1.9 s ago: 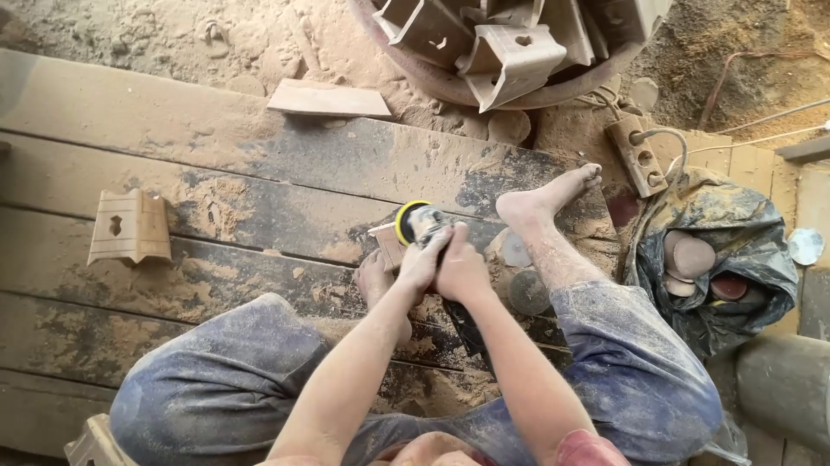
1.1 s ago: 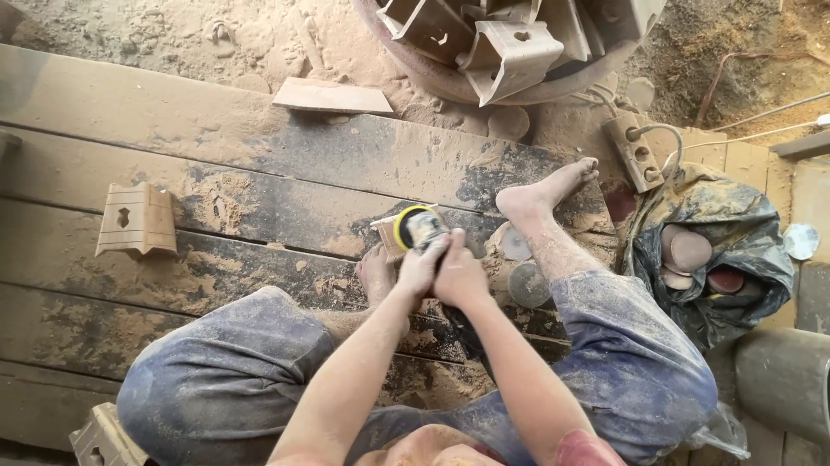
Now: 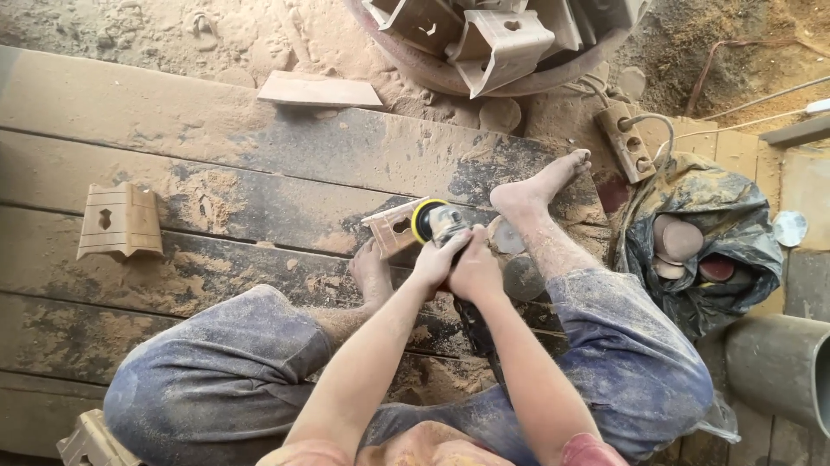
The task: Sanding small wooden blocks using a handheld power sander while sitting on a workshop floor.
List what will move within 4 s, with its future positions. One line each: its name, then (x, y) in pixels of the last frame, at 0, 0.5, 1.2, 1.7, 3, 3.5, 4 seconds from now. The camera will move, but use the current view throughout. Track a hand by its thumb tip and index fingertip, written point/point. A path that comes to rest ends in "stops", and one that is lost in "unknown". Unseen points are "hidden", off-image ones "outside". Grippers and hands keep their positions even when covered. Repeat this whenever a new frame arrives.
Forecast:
handheld power sander with yellow pad: (450, 232) (435, 223) (425, 212) (440, 227) (492, 253) (455, 240) (410, 222)
carved wooden block with keyhole: (396, 228) (396, 228) (396, 228) (396, 228) (425, 217) (400, 228) (391, 215)
left hand: (477, 234)/(469, 236) (462, 225)/(455, 230) (460, 206)/(451, 217) (470, 227)/(458, 234) (409, 240)/(424, 210) (380, 234)/(368, 224) (439, 213)/(430, 226)
right hand: (457, 256)/(473, 235) (447, 247)/(458, 221) (436, 239)/(445, 211) (452, 255)/(460, 229) (473, 282)/(516, 257) (444, 268)/(478, 239) (419, 243)/(432, 225)

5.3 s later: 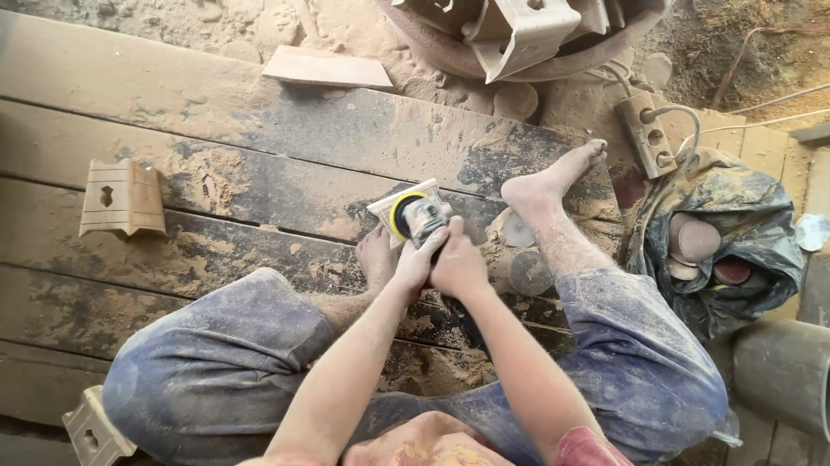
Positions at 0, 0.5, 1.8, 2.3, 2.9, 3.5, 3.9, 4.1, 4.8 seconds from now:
handheld power sander with yellow pad: (429, 227) (417, 238) (441, 205) (439, 194) (452, 212) (449, 227) (451, 232) (507, 228) (484, 234)
carved wooden block with keyhole: (396, 210) (396, 210) (396, 210) (396, 210) (396, 210) (396, 210) (396, 210) (432, 205) (406, 214)
left hand: (457, 231)/(453, 227) (442, 240)/(439, 237) (466, 203)/(461, 209) (471, 194)/(457, 202) (472, 215)/(468, 216) (482, 238)/(473, 233) (434, 237)/(426, 244) (429, 239)/(417, 196) (401, 211)/(392, 201)
right hand: (436, 252)/(449, 240) (428, 262)/(440, 240) (448, 223)/(466, 203) (452, 215)/(464, 196) (458, 236)/(471, 221) (454, 265)/(475, 236) (443, 271)/(470, 235) (483, 254)/(526, 233) (463, 262)/(506, 235)

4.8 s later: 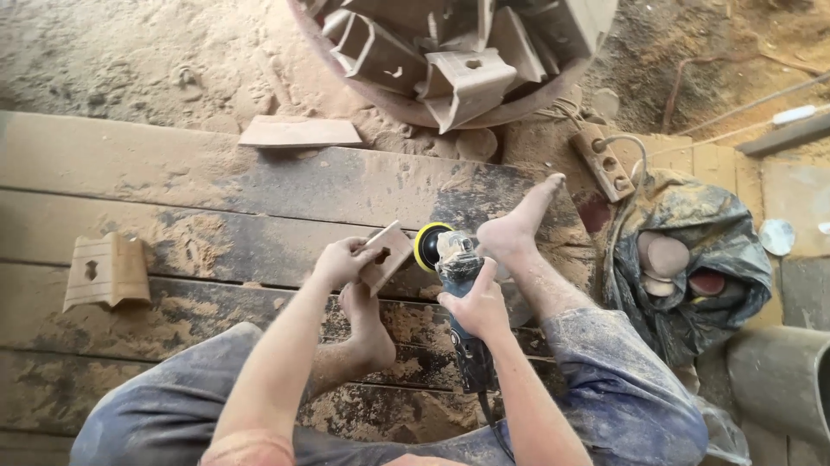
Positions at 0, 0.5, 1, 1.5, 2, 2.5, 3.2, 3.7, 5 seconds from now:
handheld power sander with yellow pad: (459, 268) (367, 267) (385, 255) (379, 255) (379, 257) (382, 262) (415, 261) (405, 252) (380, 268)
carved wooden block with keyhole: (384, 256) (358, 264) stops
left hand: (380, 254)/(372, 245) (371, 244)/(368, 267) (412, 250)/(412, 257) (404, 242)/(402, 255) (402, 240)/(401, 255) (409, 251)/(408, 261) (443, 262)/(439, 263) (436, 255)/(432, 259) (405, 256)/(403, 268)
right hand: (441, 297)/(481, 267) (380, 295)/(392, 264) (404, 277)/(414, 252) (393, 273)/(404, 251) (393, 271)/(402, 254) (400, 280)/(409, 252) (428, 286)/(436, 260) (427, 277)/(434, 250) (394, 288)/(402, 263)

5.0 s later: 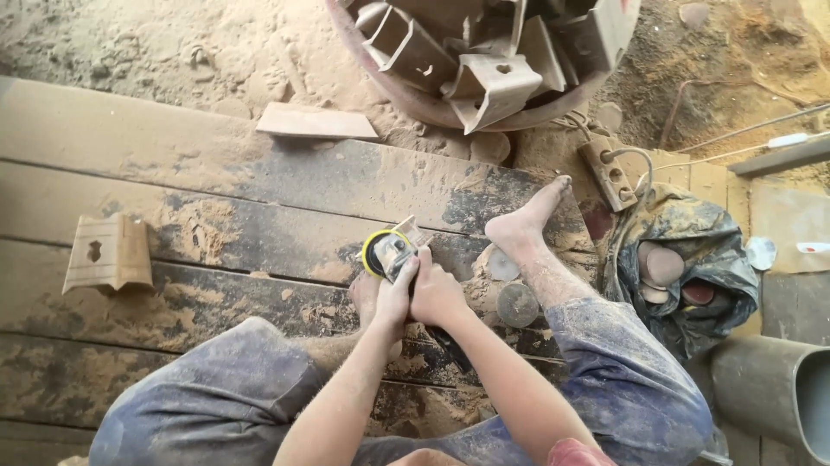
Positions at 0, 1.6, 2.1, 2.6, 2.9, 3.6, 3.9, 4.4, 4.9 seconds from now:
handheld power sander with yellow pad: (399, 261) hidden hidden (496, 300) (481, 276) (485, 272) (448, 263) (393, 255) (389, 256)
carved wooden block with keyhole: (409, 238) outside (173, 430) (160, 404) (160, 404) hidden hidden hidden hidden
carved wooden block with keyhole: (109, 254) (109, 254) (109, 254) (109, 254) (139, 235) (400, 251) (385, 261) stops
left hand: (430, 251)/(421, 263) outside (171, 381)/(134, 392) (142, 275)/(81, 257) (162, 252)/(118, 236) (385, 284)/(382, 235) (396, 296)/(391, 267) (421, 241)/(401, 261) (413, 248)/(401, 262)

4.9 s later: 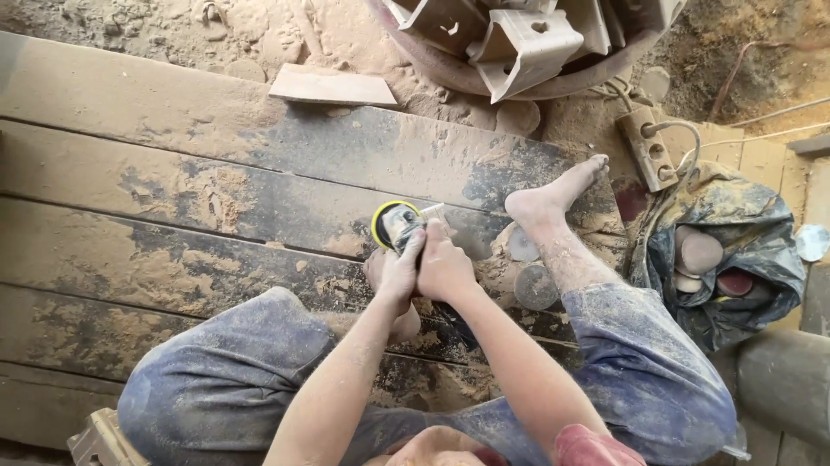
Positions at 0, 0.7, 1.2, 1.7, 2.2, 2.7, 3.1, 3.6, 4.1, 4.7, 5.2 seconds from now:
handheld power sander with yellow pad: (410, 236) (457, 234) (459, 234) (458, 244) (459, 246) (467, 242) (457, 247) (448, 235) (431, 229) (452, 243) (451, 256)
left hand: (435, 230)/(422, 242) (482, 236)/(472, 243) (480, 242)/(475, 239) (480, 254)/(475, 252) (477, 261)/(475, 256) (487, 253)/(481, 250) (479, 250)/(469, 250) (505, 235)/(484, 242) (482, 231)/(467, 243) (441, 265)/(430, 268) (449, 262)/(436, 270)
right hand: (423, 256)/(433, 236) (464, 258)/(479, 238) (464, 261)/(478, 241) (465, 272)/(475, 253) (464, 277)/(478, 252) (475, 271)/(486, 248) (467, 270)/(477, 248) (463, 261)/(473, 230) (445, 256)/(453, 233) (460, 271)/(471, 253) (453, 295)/(476, 258)

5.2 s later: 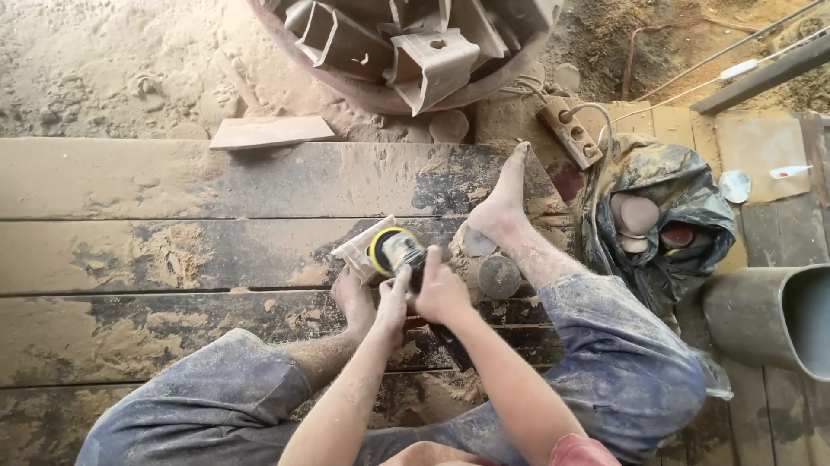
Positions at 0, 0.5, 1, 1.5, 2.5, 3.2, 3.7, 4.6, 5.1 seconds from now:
handheld power sander with yellow pad: (409, 259) (449, 253) (372, 252) (398, 239) (420, 237) (390, 267) (386, 273) (389, 237) (380, 234)
carved wooden block with keyhole: (359, 250) (388, 254) (375, 226) stops
left hand: (406, 264)/(399, 276) (377, 264)/(372, 237) (373, 254)/(374, 272) (423, 229)/(410, 252) (446, 234)/(435, 243) (411, 266)/(408, 264) (413, 268)/(413, 265) (418, 226)/(410, 245) (405, 222)/(404, 236)
right hand: (416, 294)/(433, 256) (435, 283)/(467, 246) (376, 281)/(389, 245) (420, 265)/(425, 239) (431, 265)/(442, 237) (410, 293)/(418, 261) (414, 297)/(415, 263) (412, 262)/(415, 234) (397, 261)/(403, 227)

